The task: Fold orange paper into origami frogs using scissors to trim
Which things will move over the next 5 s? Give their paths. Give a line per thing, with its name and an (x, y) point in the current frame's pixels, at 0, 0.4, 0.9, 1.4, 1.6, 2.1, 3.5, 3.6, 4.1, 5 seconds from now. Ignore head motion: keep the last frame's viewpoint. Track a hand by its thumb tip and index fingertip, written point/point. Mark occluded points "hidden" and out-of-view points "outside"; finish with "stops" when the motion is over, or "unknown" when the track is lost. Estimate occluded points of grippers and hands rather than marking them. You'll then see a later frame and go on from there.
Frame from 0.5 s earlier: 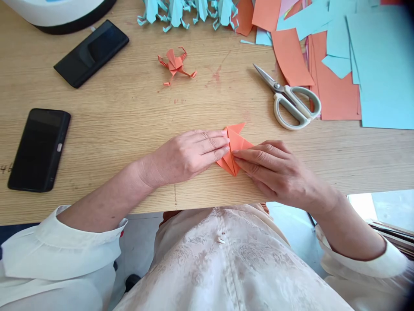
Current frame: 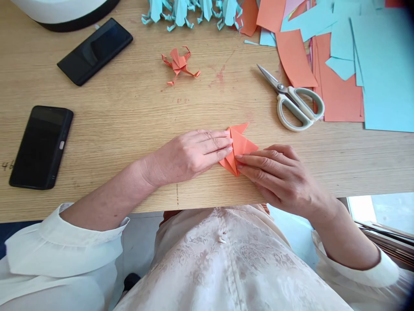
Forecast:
left hand: (219, 158)/(236, 154) (219, 158)/(235, 154) (218, 158)/(235, 154) (217, 158)/(234, 154) (209, 157)/(233, 148) (211, 151)/(231, 143) (221, 158)/(234, 146) (221, 158)/(234, 145) (218, 155)/(235, 146) (223, 149)/(229, 139)
right hand: (254, 177)/(238, 172) (256, 180)/(238, 171) (256, 180)/(238, 171) (257, 183)/(235, 175) (257, 183)/(234, 176) (257, 182)/(235, 178) (252, 176)/(235, 173) (246, 171)/(232, 165) (236, 171)/(227, 159) (240, 165)/(228, 161)

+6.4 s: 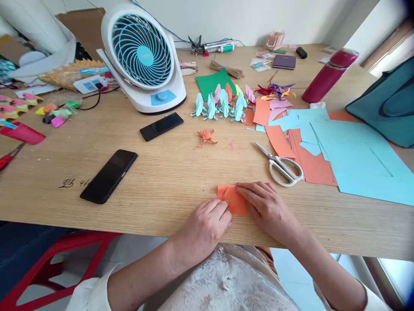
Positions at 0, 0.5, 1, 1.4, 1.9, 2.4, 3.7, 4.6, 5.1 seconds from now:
partly folded orange origami paper: (233, 199) (232, 197) (230, 197) (229, 196) (228, 195) (227, 195) (222, 194) (230, 196) (225, 208)
left hand: (228, 220)/(229, 217) (226, 220)/(230, 213) (226, 221)/(230, 213) (228, 225)/(230, 212) (230, 232)/(232, 212) (233, 242)/(231, 217) (234, 244)/(231, 216) (234, 244)/(233, 221) (223, 199)/(222, 194)
right hand: (248, 197)/(235, 190) (250, 199)/(238, 187) (240, 201)/(236, 189) (236, 204)/(236, 187) (232, 205)/(235, 186) (236, 203)/(234, 185) (221, 203)/(221, 186) (247, 192)/(241, 177) (234, 192)/(236, 195)

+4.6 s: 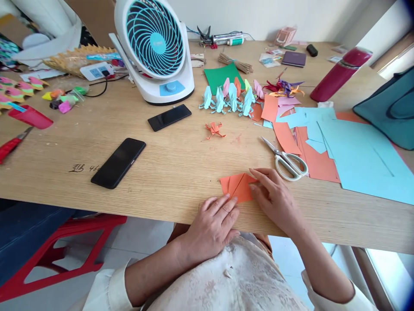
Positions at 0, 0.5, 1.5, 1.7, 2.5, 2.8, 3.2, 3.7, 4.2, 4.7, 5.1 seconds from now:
partly folded orange origami paper: (237, 187) (234, 197) (237, 166) (241, 168) (244, 169) (241, 166) (239, 165) (233, 166) (228, 161) (230, 183) (226, 188)
left hand: (241, 232)/(240, 211) (232, 189)/(231, 184) (238, 145)/(223, 159) (244, 150)/(230, 161) (242, 155)/(221, 165) (236, 152)/(218, 164) (236, 149)/(220, 163) (235, 149)/(225, 157) (230, 144)/(225, 150) (242, 166)/(231, 172) (245, 174)/(240, 169)
right hand: (255, 184)/(249, 170) (243, 183)/(244, 186) (232, 182)/(230, 190) (238, 174)/(232, 177) (236, 171)/(234, 176) (233, 177)/(232, 185) (231, 176)/(231, 189) (226, 183)/(228, 192) (255, 164)/(253, 184) (246, 175)/(247, 158) (245, 186)/(237, 187)

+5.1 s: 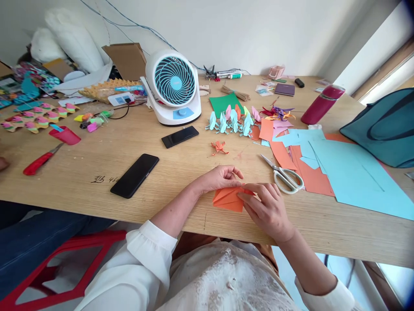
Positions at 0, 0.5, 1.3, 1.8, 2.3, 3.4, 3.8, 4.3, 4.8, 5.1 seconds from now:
partly folded orange origami paper: (230, 198) (237, 203) (235, 195) (234, 194) (233, 193) (233, 193) (234, 192) (234, 193) stops
left hand: (246, 185)/(242, 181) (238, 195)/(241, 194) (227, 206)/(228, 208) (226, 202)/(225, 204) (221, 199)/(223, 205) (225, 198)/(225, 202) (224, 196)/(226, 202) (221, 197)/(229, 204) (230, 200)/(227, 203) (231, 201)/(227, 202)
right hand: (247, 197)/(240, 197) (247, 205)/(244, 205) (244, 206)/(243, 211) (242, 204)/(243, 209) (241, 200)/(245, 207) (241, 198)/(243, 203) (242, 199)/(243, 202) (246, 199)/(241, 203) (249, 202)/(239, 202) (254, 206)/(240, 205)

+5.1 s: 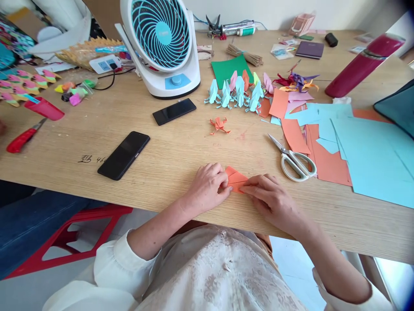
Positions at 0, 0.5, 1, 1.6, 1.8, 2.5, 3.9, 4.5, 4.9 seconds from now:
partly folded orange origami paper: (235, 180) (237, 180) (237, 181) (236, 180) (236, 180) (230, 186) (239, 194) (239, 195) (240, 209)
left hand: (228, 187)/(223, 188) (228, 187)/(223, 188) (231, 190)/(224, 188) (216, 183)/(222, 186) (214, 183)/(222, 187) (228, 179)/(233, 184) (233, 203)/(243, 191) (234, 211)/(244, 192) (242, 245)/(245, 204)
right hand: (254, 194)/(238, 192) (258, 204)/(239, 198) (257, 204)/(245, 201) (260, 204)/(246, 201) (261, 204)/(246, 201) (253, 198)/(241, 196) (251, 203)/(240, 193) (259, 214)/(248, 205) (252, 236)/(244, 222)

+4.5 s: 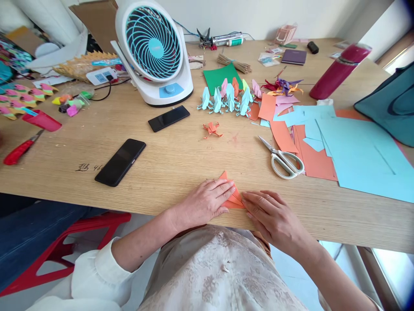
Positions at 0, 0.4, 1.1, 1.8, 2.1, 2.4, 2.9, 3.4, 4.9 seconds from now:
partly folded orange origami paper: (233, 195) (234, 209) (231, 210) (233, 209) (234, 208) (234, 206) (235, 206) (233, 206) (232, 197)
left hand: (228, 211)/(237, 192) (237, 244)/(239, 204) (229, 224)/(229, 225) (231, 222)/(229, 225) (233, 221)/(230, 222) (232, 216)/(230, 220) (232, 213)/(231, 213) (226, 216)/(232, 219) (238, 244)/(239, 207)
right hand: (252, 213)/(241, 204) (246, 235)/(238, 221) (243, 229)/(240, 224) (253, 226)/(248, 223) (253, 225)/(249, 224) (252, 220)/(250, 224) (250, 217)/(249, 222) (252, 219)/(247, 223) (250, 225)/(242, 223)

